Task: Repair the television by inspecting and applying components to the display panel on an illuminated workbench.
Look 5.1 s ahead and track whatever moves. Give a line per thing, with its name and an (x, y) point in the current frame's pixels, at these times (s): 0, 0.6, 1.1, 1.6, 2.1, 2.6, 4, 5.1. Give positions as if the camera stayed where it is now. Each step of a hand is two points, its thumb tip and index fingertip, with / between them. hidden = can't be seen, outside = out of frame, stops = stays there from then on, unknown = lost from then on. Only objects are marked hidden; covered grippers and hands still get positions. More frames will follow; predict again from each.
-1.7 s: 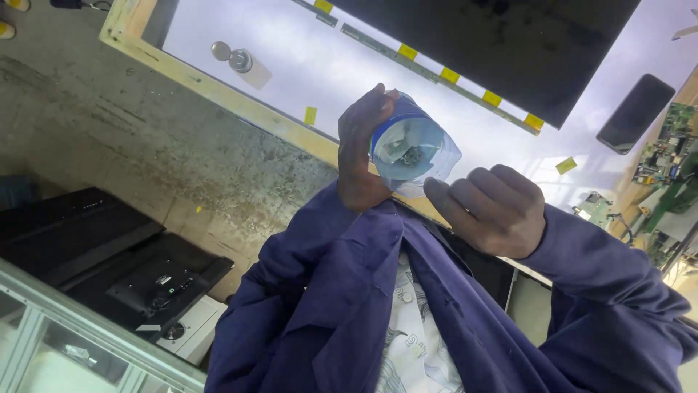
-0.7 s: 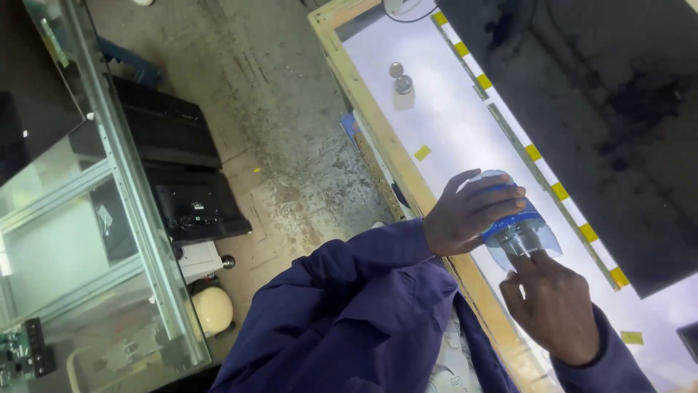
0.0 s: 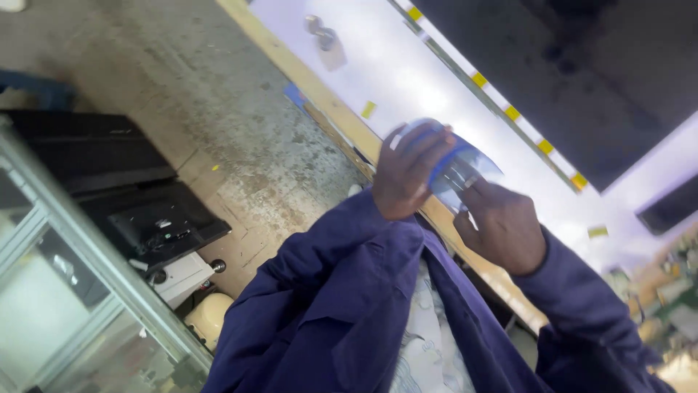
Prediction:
cut clear plastic bottle with blue label: (449, 162) (468, 161) (474, 163) (480, 165) (472, 162) (475, 168) (477, 170) (469, 157)
white cotton pad: hidden hidden (472, 161) (474, 165) (465, 166) (470, 169) (484, 175) (469, 161)
left hand: (445, 165)/(458, 139) (465, 166)/(468, 133) (477, 171)/(469, 130) (477, 178)/(471, 138) (477, 173)/(463, 131) (484, 179)/(470, 135) (478, 187)/(474, 143) (463, 168)/(468, 154)
right hand: (464, 210)/(466, 199) (474, 208)/(464, 182) (505, 211)/(485, 175) (497, 200)/(476, 183) (502, 213)/(470, 181) (507, 211)/(484, 193) (483, 187)/(494, 173) (469, 166)/(474, 157)

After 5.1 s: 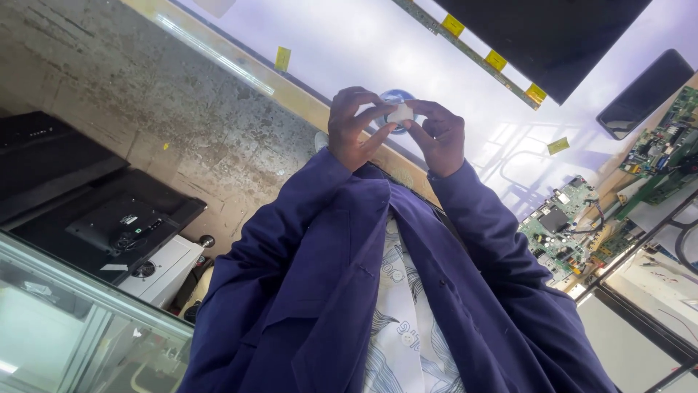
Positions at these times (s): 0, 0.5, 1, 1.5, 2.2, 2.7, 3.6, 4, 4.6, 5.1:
left hand: (395, 123)/(396, 107) (395, 117)/(397, 111) (390, 119)/(397, 114) (407, 120)/(413, 95) (409, 128)/(406, 94) (408, 123)/(402, 103) (411, 126)/(401, 118) (408, 126)/(398, 119) (406, 125)/(397, 119) (410, 126)/(401, 113)
right hand: (403, 119)/(407, 106) (406, 117)/(411, 102) (416, 112)/(417, 97) (426, 107)/(412, 100) (425, 115)/(417, 115) (425, 114)/(423, 116) (417, 119)/(419, 119) (418, 122)/(418, 122) (424, 121)/(421, 122) (425, 121)/(422, 123)

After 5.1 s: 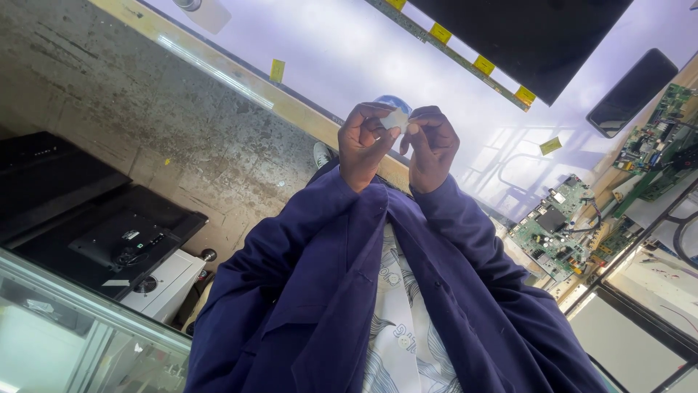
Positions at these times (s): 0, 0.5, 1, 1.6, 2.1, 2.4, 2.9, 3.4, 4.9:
cut clear plastic bottle with blue label: (390, 111) (390, 111) (390, 111) (405, 104) (627, 31) outside outside stops
white cotton pad: (394, 121) (387, 117) (378, 109) (397, 103) (619, 29) outside hidden hidden hidden
tiny white cotton wad: hidden (408, 126) (421, 125) (458, 128) (481, 152) (506, 152) (490, 142) (331, 61) (164, 3)
left hand: (399, 129)/(389, 116) (392, 124)/(384, 109) (389, 118)/(379, 101) (401, 133)/(399, 80) (603, 59)/outside outside (664, 31)/outside (322, 141)/(326, 139) (233, 103)/(231, 101)
right hand: (413, 123)/(410, 125) (415, 125)/(412, 128) (428, 127)/(424, 127) (468, 127)/(464, 129) (478, 149)/(480, 151) (507, 151)/(504, 154) (493, 141)/(488, 144) (334, 54)/(335, 60) outside/(170, 2)

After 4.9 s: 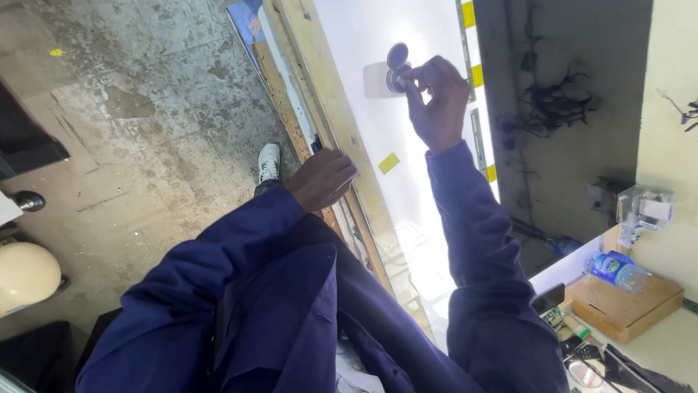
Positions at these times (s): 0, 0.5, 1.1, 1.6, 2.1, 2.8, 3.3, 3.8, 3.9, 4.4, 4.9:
tiny white cotton wad: (402, 80) (419, 131) (384, 171) (387, 173) (414, 96) (402, 80) (397, 167) (387, 172) stops
left hand: (352, 174)/(354, 173) (366, 160)/(383, 158) (374, 156)/(377, 159) (373, 155)/(378, 158) (370, 171)/(381, 164) (371, 173)/(381, 166) (374, 158)/(379, 161) stops
right hand: (406, 71)/(407, 83) (417, 131)/(420, 133) (387, 169)/(389, 177) (389, 170)/(391, 178) (418, 95)/(425, 108) (402, 74)/(409, 82) (403, 165)/(401, 168) (389, 171)/(392, 178) stops

